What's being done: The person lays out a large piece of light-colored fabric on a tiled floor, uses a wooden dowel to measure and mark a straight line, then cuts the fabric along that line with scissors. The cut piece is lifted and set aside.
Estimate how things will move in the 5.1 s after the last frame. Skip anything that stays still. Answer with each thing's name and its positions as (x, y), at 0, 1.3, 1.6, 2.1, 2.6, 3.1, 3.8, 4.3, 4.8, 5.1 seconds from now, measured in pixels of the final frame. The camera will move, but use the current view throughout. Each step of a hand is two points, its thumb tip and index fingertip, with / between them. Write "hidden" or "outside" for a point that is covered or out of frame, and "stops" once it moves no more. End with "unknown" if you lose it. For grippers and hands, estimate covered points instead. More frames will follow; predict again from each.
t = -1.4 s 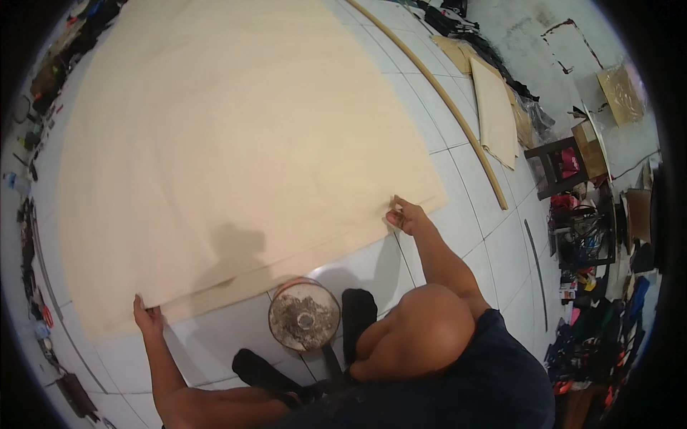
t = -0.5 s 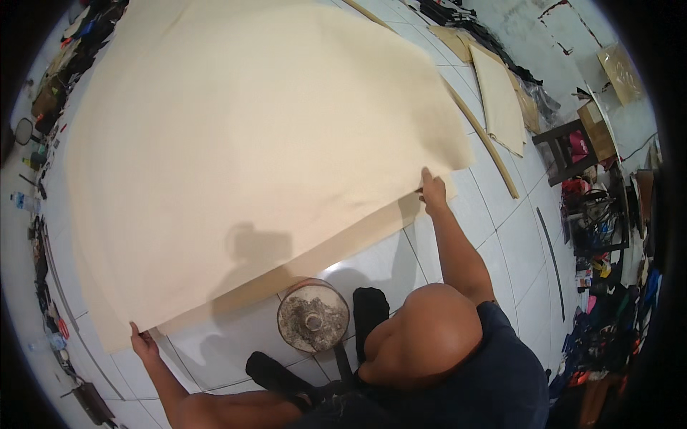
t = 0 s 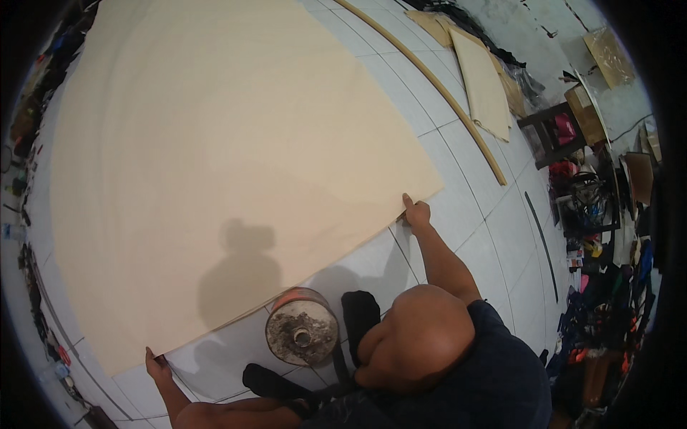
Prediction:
large cream fabric sheet: (220, 145) (226, 153) (219, 155) (228, 153) (230, 182) (189, 194) (102, 210) (119, 244) (134, 216) (131, 222)
left hand: (145, 346)/(150, 343) (140, 351)/(144, 348) (139, 353)/(143, 349) (145, 350)/(150, 345) (145, 352)/(149, 347) (143, 353)/(144, 350) (69, 339)/(73, 340) (107, 375)/(112, 374) (123, 363)/(128, 368) (121, 358)/(129, 361)
right hand: (403, 197)/(407, 209) (407, 194)/(407, 210) (407, 195)/(404, 207) (424, 203)/(430, 212) (422, 184)/(435, 171) (329, 254)/(324, 233) (334, 251)/(332, 224) (337, 249)/(332, 227) (340, 250)/(336, 226) (343, 251)/(341, 224)

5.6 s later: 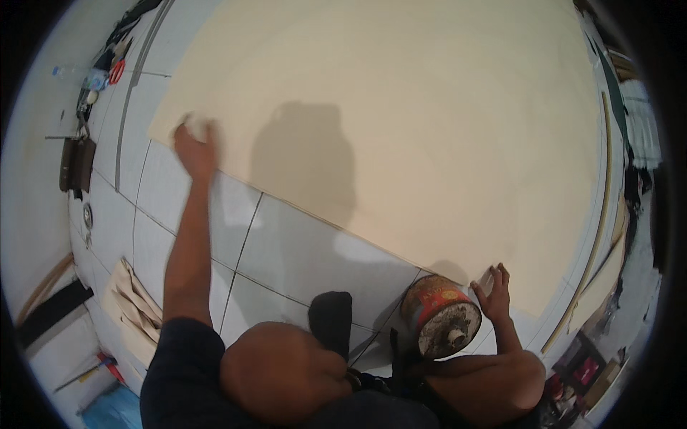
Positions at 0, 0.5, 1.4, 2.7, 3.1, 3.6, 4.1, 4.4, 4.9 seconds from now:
large cream fabric sheet: (408, 107) (490, 4) stops
round red tin can: (441, 317) (441, 317) (441, 317) (479, 236) (483, 227) (507, 227) stops
left hand: (213, 127)/(191, 122) (310, 179)/(302, 138) (283, 178)/(282, 128) (310, 189)/(289, 150) (371, 212)/(342, 190) outside/(352, 424) unknown
right hand: (476, 285)/(494, 268) (473, 280)/(491, 264) (528, 292)/(532, 299) (479, 259)/(494, 255) (485, 259)/(494, 234) outside (555, 415)/(545, 417) (623, 347)/(617, 348) (620, 325)/(613, 332)

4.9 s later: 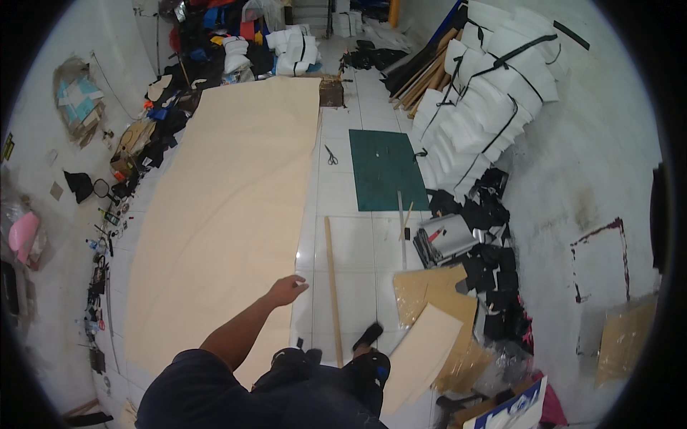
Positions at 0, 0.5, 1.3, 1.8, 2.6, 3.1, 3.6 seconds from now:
large cream fabric sheet: (231, 209) (231, 209) (231, 209) (231, 209) (272, 165) (260, 181) (266, 209)
left hand: (307, 288)/(301, 283) (294, 300)/(289, 313) (297, 152)/(295, 159) (354, 155)/(346, 163) (292, 189)/(291, 193) (300, 187)/(298, 190) (307, 261)/(311, 265)
right hand: (389, 414)/(386, 419) (487, 255)/(486, 263) (379, 141)/(384, 146) (332, 125)/(338, 127) (295, 118)/(295, 119) (272, 143)/(263, 137) (314, 120)/(315, 121)

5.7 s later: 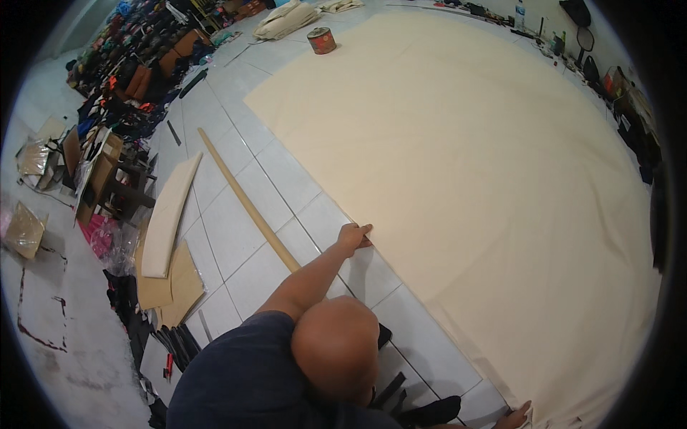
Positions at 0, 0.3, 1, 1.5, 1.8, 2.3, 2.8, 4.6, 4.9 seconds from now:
large cream fabric sheet: (472, 177) (481, 237) (495, 267) (489, 266) (489, 262) (472, 214) (487, 241) (425, 149) (425, 149)
left hand: (361, 234)/(358, 235) (340, 226)/(338, 228) (335, 211)/(334, 218) (340, 213)/(335, 220) (334, 217)/(328, 225) (348, 227)/(339, 229) (329, 220)/(323, 223) (399, 265)/(404, 235) (401, 269)/(404, 236)
right hand: (518, 403)/(520, 403) (515, 398)/(512, 397) (529, 402)/(528, 405) (510, 400)/(501, 407) (509, 402)/(510, 406) (522, 406)/(512, 412) (530, 404)/(525, 400) (448, 332)/(460, 312) (480, 369)/(499, 358)

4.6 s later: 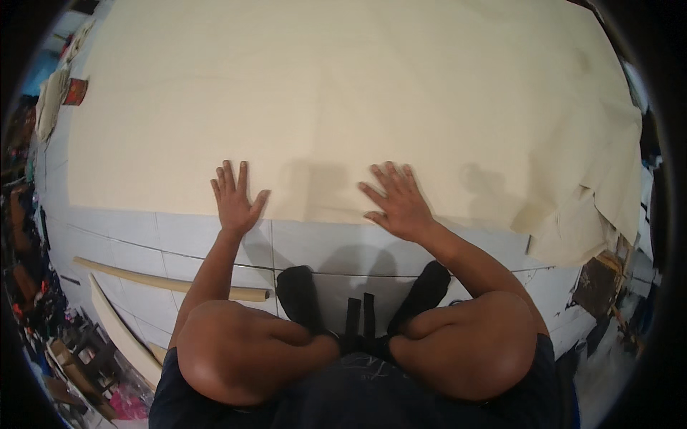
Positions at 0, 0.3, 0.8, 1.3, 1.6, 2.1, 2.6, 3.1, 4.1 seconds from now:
long wooden dowel: (156, 281) (156, 281) (146, 278) (130, 224) (127, 140) (161, 174) (168, 176) (376, 36) (318, 9)
left hand: (267, 191)/(243, 162) (273, 192)/(246, 162) (171, 256)/(160, 273) (201, 211)/(198, 218) (320, 209)/(300, 182) (217, 227)/(212, 223) (170, 191)/(154, 193) (199, 172)/(173, 173) (205, 125)/(181, 123)
right hand: (371, 212)/(364, 184) (447, 212)/(458, 188) (513, 214)/(518, 208) (257, 211)/(247, 173) (233, 163)/(227, 127) (252, 185)/(238, 162) (245, 184)/(230, 162) (424, 117)/(433, 95) (403, 82)/(407, 60)

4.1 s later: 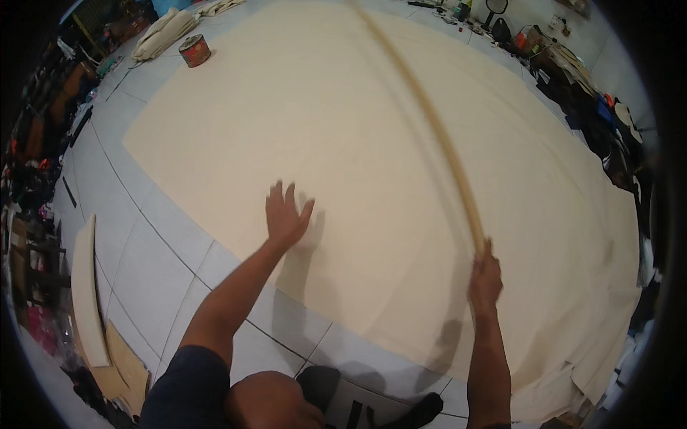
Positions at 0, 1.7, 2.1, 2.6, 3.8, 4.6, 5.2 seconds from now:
large cream fabric sheet: (397, 188) (397, 188) (397, 188) (397, 188) (397, 188) (397, 188) (462, 138)
long wooden dowel: (456, 172) (370, 39) (360, 79) (295, 110) (458, 136) (475, 116) (475, 116)
left hand: (312, 204)/(290, 184) (344, 193)/(315, 179) (343, 196)/(314, 177) (336, 187)/(310, 173) (358, 152)/(341, 137) (458, 112)/(444, 94) (457, 115)/(440, 99)
right hand: (479, 259)/(489, 242) (404, 65)/(402, 57) (430, 138)/(428, 123) (345, 168)/(344, 150) (489, 205)/(493, 185) (551, 140)/(559, 144) (544, 116)/(554, 121)

